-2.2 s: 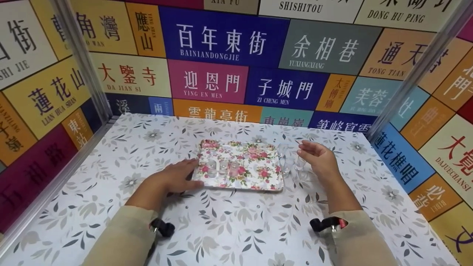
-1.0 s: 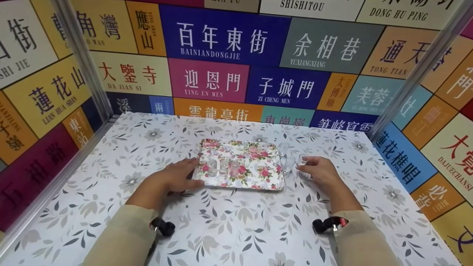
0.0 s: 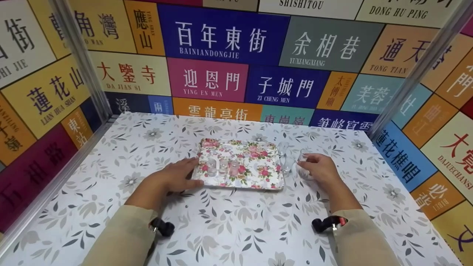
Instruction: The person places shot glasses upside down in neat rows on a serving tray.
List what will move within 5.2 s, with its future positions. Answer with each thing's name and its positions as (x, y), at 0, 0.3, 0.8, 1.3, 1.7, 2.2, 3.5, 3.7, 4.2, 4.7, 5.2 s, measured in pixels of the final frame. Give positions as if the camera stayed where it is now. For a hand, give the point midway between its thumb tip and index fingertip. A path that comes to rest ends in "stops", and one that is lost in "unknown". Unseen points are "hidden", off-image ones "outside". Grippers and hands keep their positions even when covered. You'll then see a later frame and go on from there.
clear shot glass: (304, 160) (304, 155) (307, 148) (300, 144) (288, 144) (274, 141) (251, 142) (250, 141) (250, 140) (250, 143) (251, 149)
right hand: (304, 155) (305, 149) (307, 142) (300, 140) (289, 140) (274, 138) (252, 139) (252, 139) (255, 136) (256, 135) (254, 141)

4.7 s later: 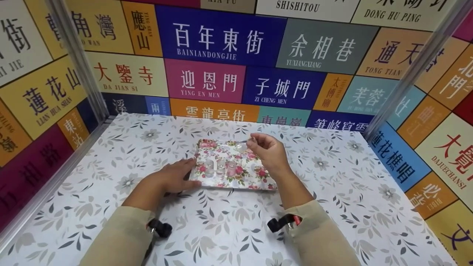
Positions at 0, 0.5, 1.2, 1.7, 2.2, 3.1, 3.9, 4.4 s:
clear shot glass: (247, 143) (248, 150) (244, 164) (242, 167) stops
right hand: (253, 136) (252, 142) (245, 159) (243, 162) (252, 147) (283, 144) (292, 149) (287, 160)

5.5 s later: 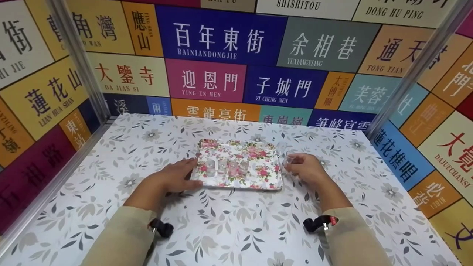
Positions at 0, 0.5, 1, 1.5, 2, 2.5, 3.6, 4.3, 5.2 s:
clear shot glass: (287, 163) (289, 154) (286, 147) (273, 144) (261, 143) (258, 143) (255, 144) (264, 149) (255, 166)
right hand: (290, 157) (292, 149) (285, 143) (271, 140) (263, 142) (262, 144) (263, 138) (266, 141) (257, 160)

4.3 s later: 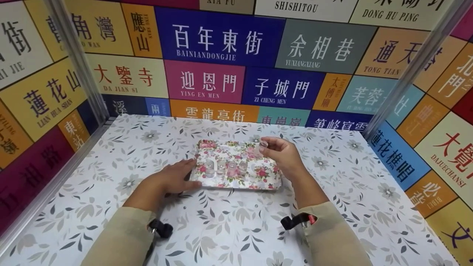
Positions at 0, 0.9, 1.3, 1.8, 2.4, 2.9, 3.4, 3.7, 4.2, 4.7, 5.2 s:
clear shot glass: (262, 150) (253, 166) (252, 169) stops
right hand: (265, 142) (256, 161) (255, 163) (258, 157) (268, 150) (274, 147) (285, 146) (289, 145) (289, 144) (285, 146) (282, 150)

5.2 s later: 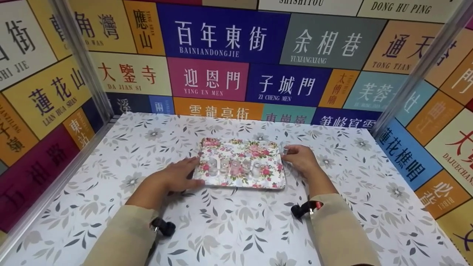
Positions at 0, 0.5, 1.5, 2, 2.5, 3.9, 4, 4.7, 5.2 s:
clear shot glass: (284, 151) (284, 150) (291, 141) (287, 140) (283, 143) (276, 146) (276, 147) (274, 154) (268, 164)
right hand: (287, 149) (288, 147) (294, 138) (289, 137) (285, 141) (284, 140) (283, 140) (276, 147) (271, 157)

